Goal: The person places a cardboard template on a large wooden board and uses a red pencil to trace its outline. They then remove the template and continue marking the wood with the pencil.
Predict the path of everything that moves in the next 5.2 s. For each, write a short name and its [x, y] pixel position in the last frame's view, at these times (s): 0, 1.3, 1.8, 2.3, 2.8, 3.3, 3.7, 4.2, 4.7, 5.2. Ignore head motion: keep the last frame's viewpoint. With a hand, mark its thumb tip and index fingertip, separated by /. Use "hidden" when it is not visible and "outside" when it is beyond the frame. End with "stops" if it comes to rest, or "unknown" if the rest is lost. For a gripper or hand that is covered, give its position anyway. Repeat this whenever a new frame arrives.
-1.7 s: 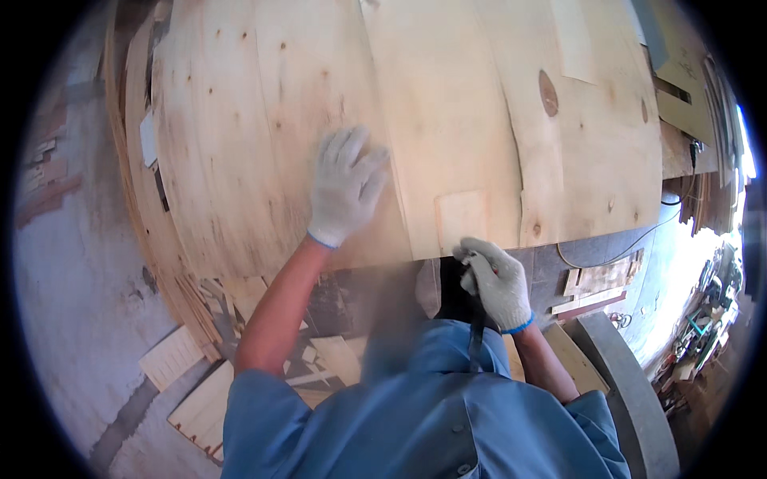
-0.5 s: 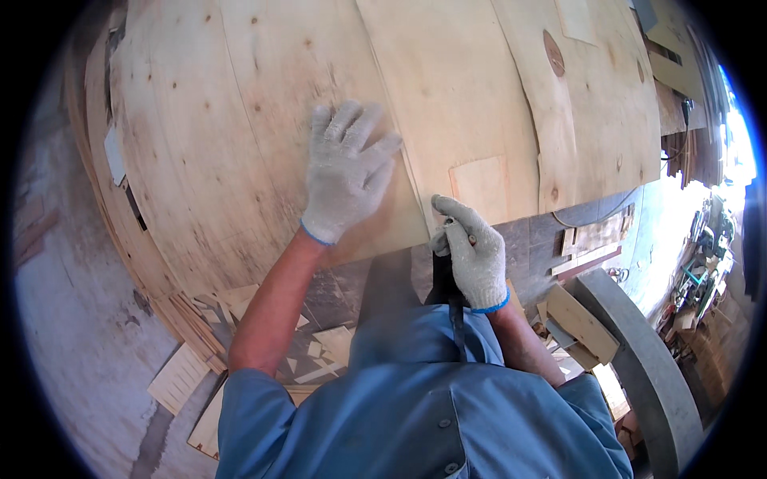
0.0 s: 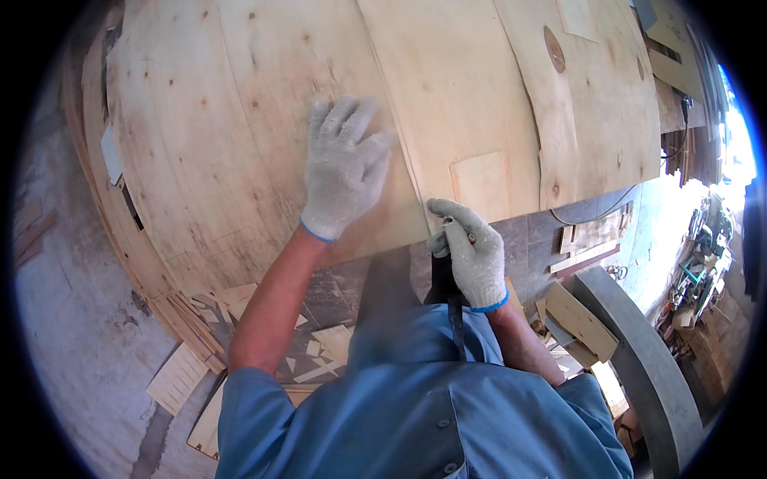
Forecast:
red pencil-like hand tool: [469, 238] [472, 287] [475, 285] [539, 184] [540, 185] [540, 184] [537, 186] [531, 182] [539, 188] [534, 198]
thin veneer sliver: [397, 132] [397, 132] [397, 132] [377, 92] [378, 83] [445, 84] [406, 106] [332, 157] hidden hidden
left hand: [380, 151]/[387, 139] [377, 142]/[387, 128] [429, 175]/[426, 138] [390, 143]/[375, 129] [399, 130]/[386, 144] [478, 127]/[469, 141] unknown
right hand: [452, 225]/[435, 207] [471, 241]/[458, 235] [479, 231]/[461, 231] [554, 122]/[544, 122] [549, 121]/[542, 122] [545, 123]/[539, 124] [533, 124]/[530, 126] [530, 124]/[527, 128] [545, 131]/[540, 135] [543, 142]/[530, 144]

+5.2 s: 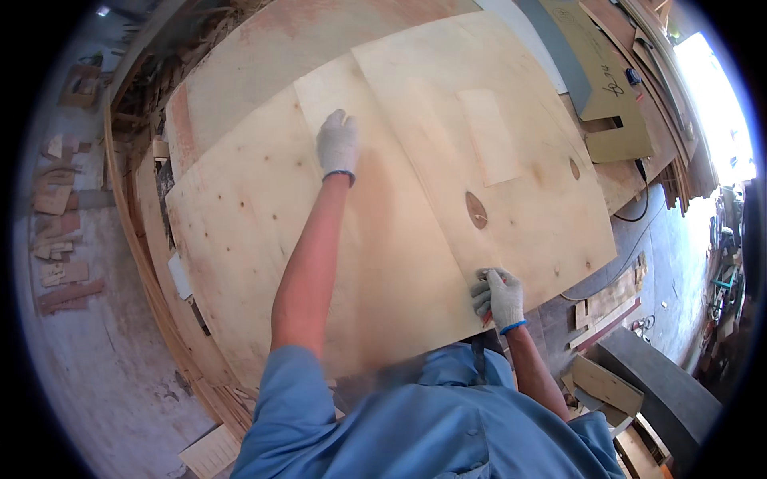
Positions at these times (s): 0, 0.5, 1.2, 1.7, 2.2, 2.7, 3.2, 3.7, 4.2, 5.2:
red pencil-like hand tool: [487, 316] [560, 236] [557, 240] [561, 242] [561, 239] [570, 229] [552, 265] [544, 265] [545, 263] [616, 181]
wide veneer strip with a dark knot: [464, 213] [464, 213] [464, 213] [464, 213] [464, 213] [464, 213] [460, 210] [559, 195] [261, 209] [212, 336]
left hand: [352, 121]/[346, 121] [381, 114]/[362, 115] [370, 98]/[375, 98] [357, 76]/[350, 81] [381, 160]/[374, 153] [445, 299]/[435, 290] [489, 285]/[488, 290] [516, 319]/[506, 309] [302, 358]/[303, 347] [312, 282]/[304, 272]
right hand: [491, 271]/[482, 275] [567, 189]/[560, 192] [562, 194]/[551, 197] [562, 198]/[551, 200] [565, 195]/[554, 197] [569, 188]/[561, 193] [558, 222]/[549, 225] [553, 221]/[544, 223] [551, 218]/[546, 222] [627, 146]/[619, 150]

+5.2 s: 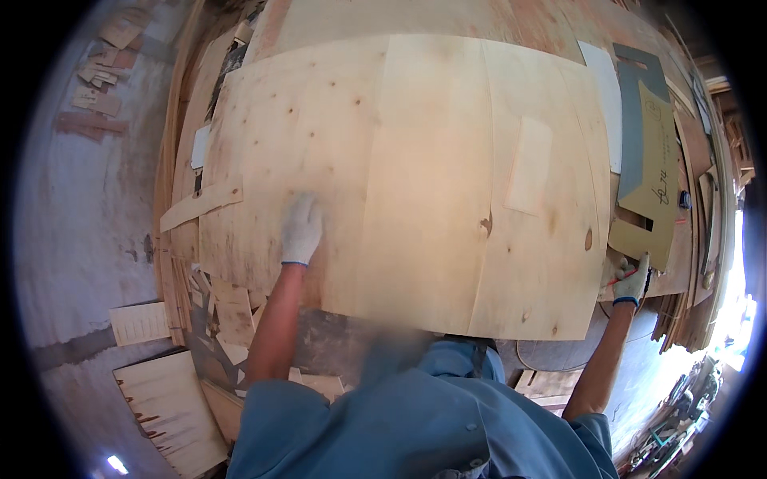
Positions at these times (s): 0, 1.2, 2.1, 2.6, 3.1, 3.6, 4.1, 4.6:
red pencil-like hand tool: [621, 278] [449, 335] hidden hidden hidden hidden hidden hidden
tan and gray cardboard template: [647, 162] [467, 226] [339, 207] [309, 186] [325, 177] [320, 185] [329, 186] [329, 185]
left hand: [314, 206]/[312, 194] [233, 221]/[232, 212] [308, 138]/[318, 137] [275, 133]/[281, 136] [290, 121]/[294, 125] [289, 139]/[297, 140] [297, 139]/[297, 145] [299, 137]/[297, 144]
right hand: [648, 253]/[639, 253] [517, 311]/[498, 311] [326, 320]/[318, 324] [321, 305]/[319, 304] [339, 300]/[337, 303] [343, 309]/[336, 313] stops

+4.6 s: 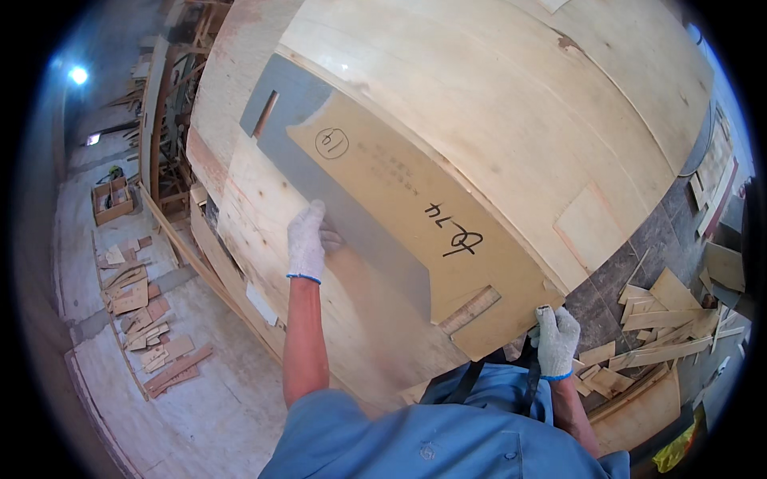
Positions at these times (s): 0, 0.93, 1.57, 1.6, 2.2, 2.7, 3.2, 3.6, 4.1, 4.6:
red pencil-like hand tool: hidden hidden hidden hidden [558, 245] [380, 102] [421, 109] [606, 316] [449, 180] [445, 144]
tan and gray cardboard template: [395, 206] [397, 205] [398, 205] [399, 204] [403, 201] [398, 197] [409, 200] [416, 197] [410, 196] [406, 194]
left hand: [318, 201]/[327, 210] [320, 199]/[329, 212] [323, 207]/[316, 218] [322, 204]/[314, 211] [383, 172]/[360, 153] [391, 172]/[366, 150] stops
right hand: [543, 308]/[536, 316] [543, 307]/[538, 315] [540, 307]/[533, 315] [541, 307]/[533, 315] [589, 178]/[541, 208] [372, 77]/[380, 89] [395, 117]/[413, 125] [587, 303]/[592, 312] [449, 172]/[427, 157] [444, 132]/[423, 132]

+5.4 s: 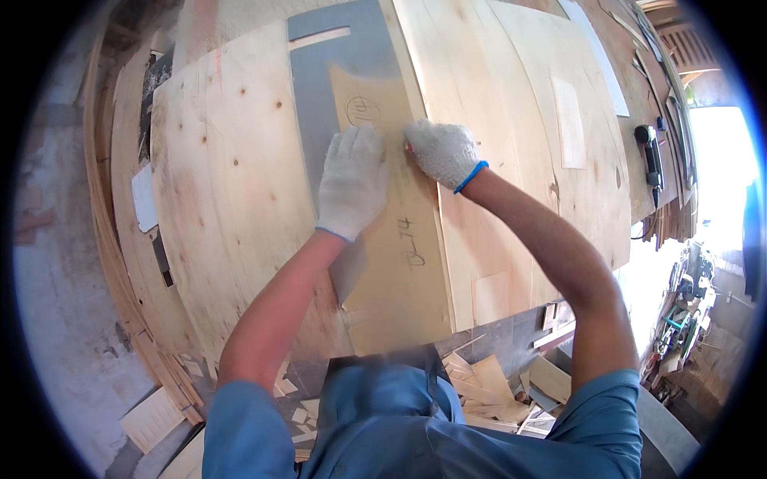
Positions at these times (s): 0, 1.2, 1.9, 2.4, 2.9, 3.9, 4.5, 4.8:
red pencil-like hand tool: [409, 148] [428, 131] [399, 97] [410, 31] [522, 80] [478, 267] [516, 267] [533, 268]
tan and gray cardboard template: [378, 186] [377, 173] [370, 162] [372, 168] [374, 171] [381, 188] [376, 200] [382, 191]
long narrow veneer offcut: [431, 180] [429, 151] [428, 149] [423, 117] [463, 124] hidden hidden hidden
left hand: [383, 165]/[380, 137] [385, 171]/[382, 138] [376, 170]/[376, 141] [377, 167]/[377, 138] [376, 166]/[377, 137] [371, 153]/[373, 132] stops
right hand: [413, 144]/[415, 138] [426, 121]/[414, 114] [408, 96]/[407, 87] [401, 41]/[415, 42] [507, 78]/[511, 92] [469, 270]/[482, 258] [562, 189]/[565, 187] [593, 304]/[588, 305]

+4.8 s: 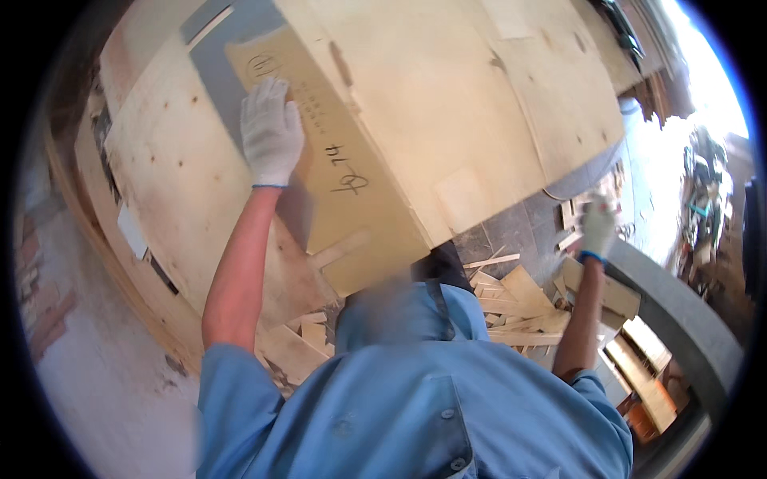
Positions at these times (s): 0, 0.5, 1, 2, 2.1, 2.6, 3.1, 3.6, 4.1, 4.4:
red pencil-like hand tool: [506, 160] [537, 155] [541, 128] [429, 298] [426, 299] [412, 302] hidden hidden hidden hidden
tan and gray cardboard template: [312, 132] [304, 138] [301, 140] [304, 133] [302, 134] [300, 127] [384, 93] [429, 95] [397, 54] [426, 80]
left hand: [290, 104]/[282, 82] [287, 101]/[280, 80] [284, 104]/[277, 82] [263, 148]/[247, 131] [266, 164]/[249, 146] [266, 163]/[254, 146] [349, 133]/[335, 112] [300, 101]/[298, 89] outside [337, 35]/[349, 35]
right hand: [596, 191]/[592, 193] [517, 151]/[544, 151] [539, 130]/[544, 132] [423, 255]/[416, 268] [421, 255]/[413, 265] [417, 258]/[408, 265] [493, 233]/[488, 246] [514, 243]/[502, 251] [497, 229]/[487, 239] [528, 226]/[518, 242]

